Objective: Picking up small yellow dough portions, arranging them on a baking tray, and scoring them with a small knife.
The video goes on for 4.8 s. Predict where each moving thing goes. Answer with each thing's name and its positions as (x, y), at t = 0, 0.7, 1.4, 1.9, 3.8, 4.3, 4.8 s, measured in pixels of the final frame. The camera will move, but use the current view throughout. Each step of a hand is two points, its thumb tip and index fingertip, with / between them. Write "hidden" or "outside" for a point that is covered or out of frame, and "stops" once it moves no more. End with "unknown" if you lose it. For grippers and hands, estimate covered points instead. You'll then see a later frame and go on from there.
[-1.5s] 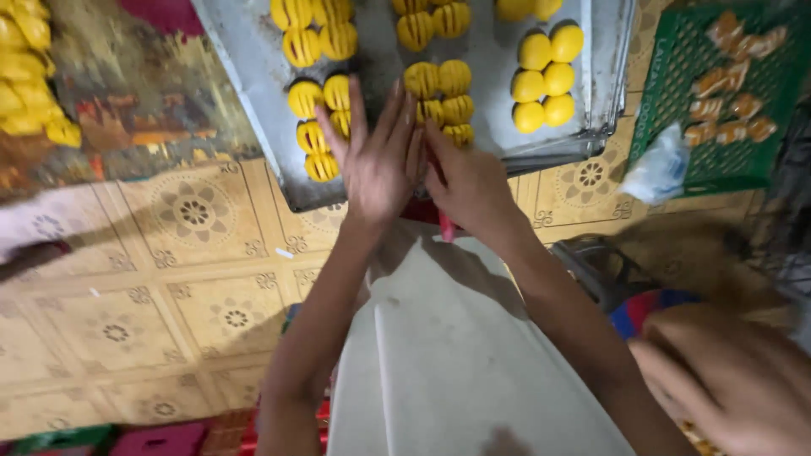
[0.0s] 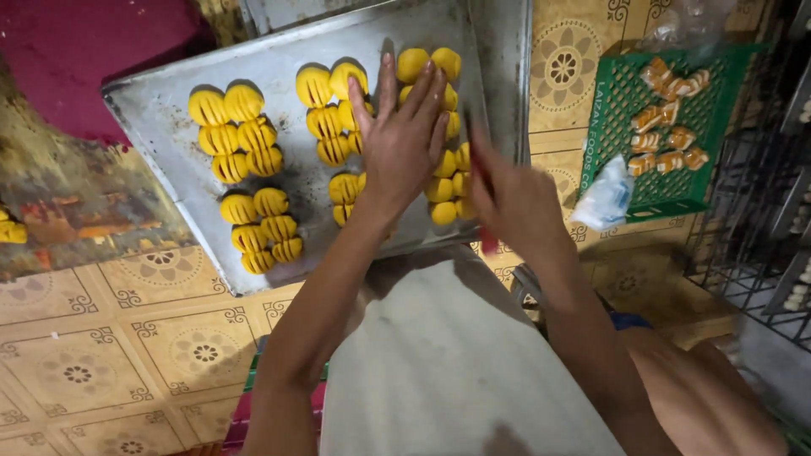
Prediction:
red utility knife: (482, 185) (468, 166) (447, 165) (438, 208) (513, 262) (534, 267) (544, 252)
left hand: (445, 107)/(444, 75) (442, 108)/(441, 74) (417, 114)/(415, 84) (412, 124)/(407, 90) unknown
right hand: (470, 173)/(466, 125) (457, 157)/(455, 101) (438, 158)/(437, 106) (429, 194)/(419, 147) (519, 271)/(521, 229) (536, 276)/(544, 239) (534, 262)/(542, 239)

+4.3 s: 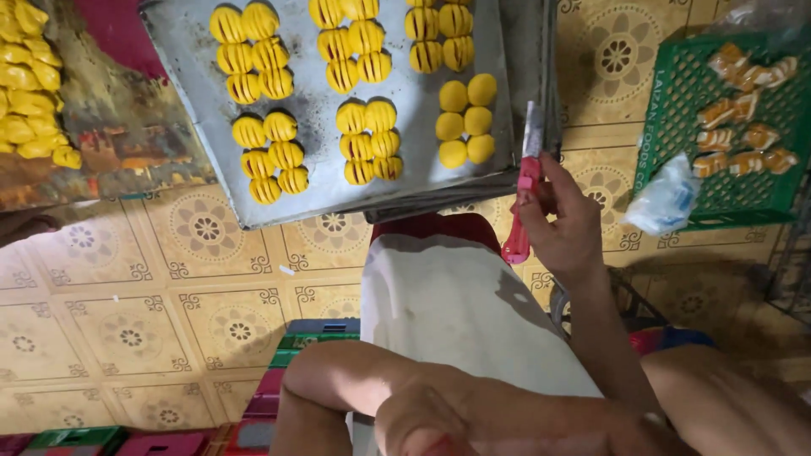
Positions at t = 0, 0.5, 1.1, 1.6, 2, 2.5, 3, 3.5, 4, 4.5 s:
red utility knife: (526, 185) (537, 165) (483, 163) (486, 217) (467, 180) (473, 195) (460, 224) (441, 184) (433, 178) (442, 212)
right hand: (528, 195)/(537, 150) (525, 177)/(535, 150) (476, 146)/(485, 99) (478, 212)/(472, 169) (461, 166)/(459, 122) (460, 176)/(461, 129) (454, 216)/(452, 171) (435, 175)/(437, 131) (427, 166)/(426, 123) (432, 192)/(431, 150)

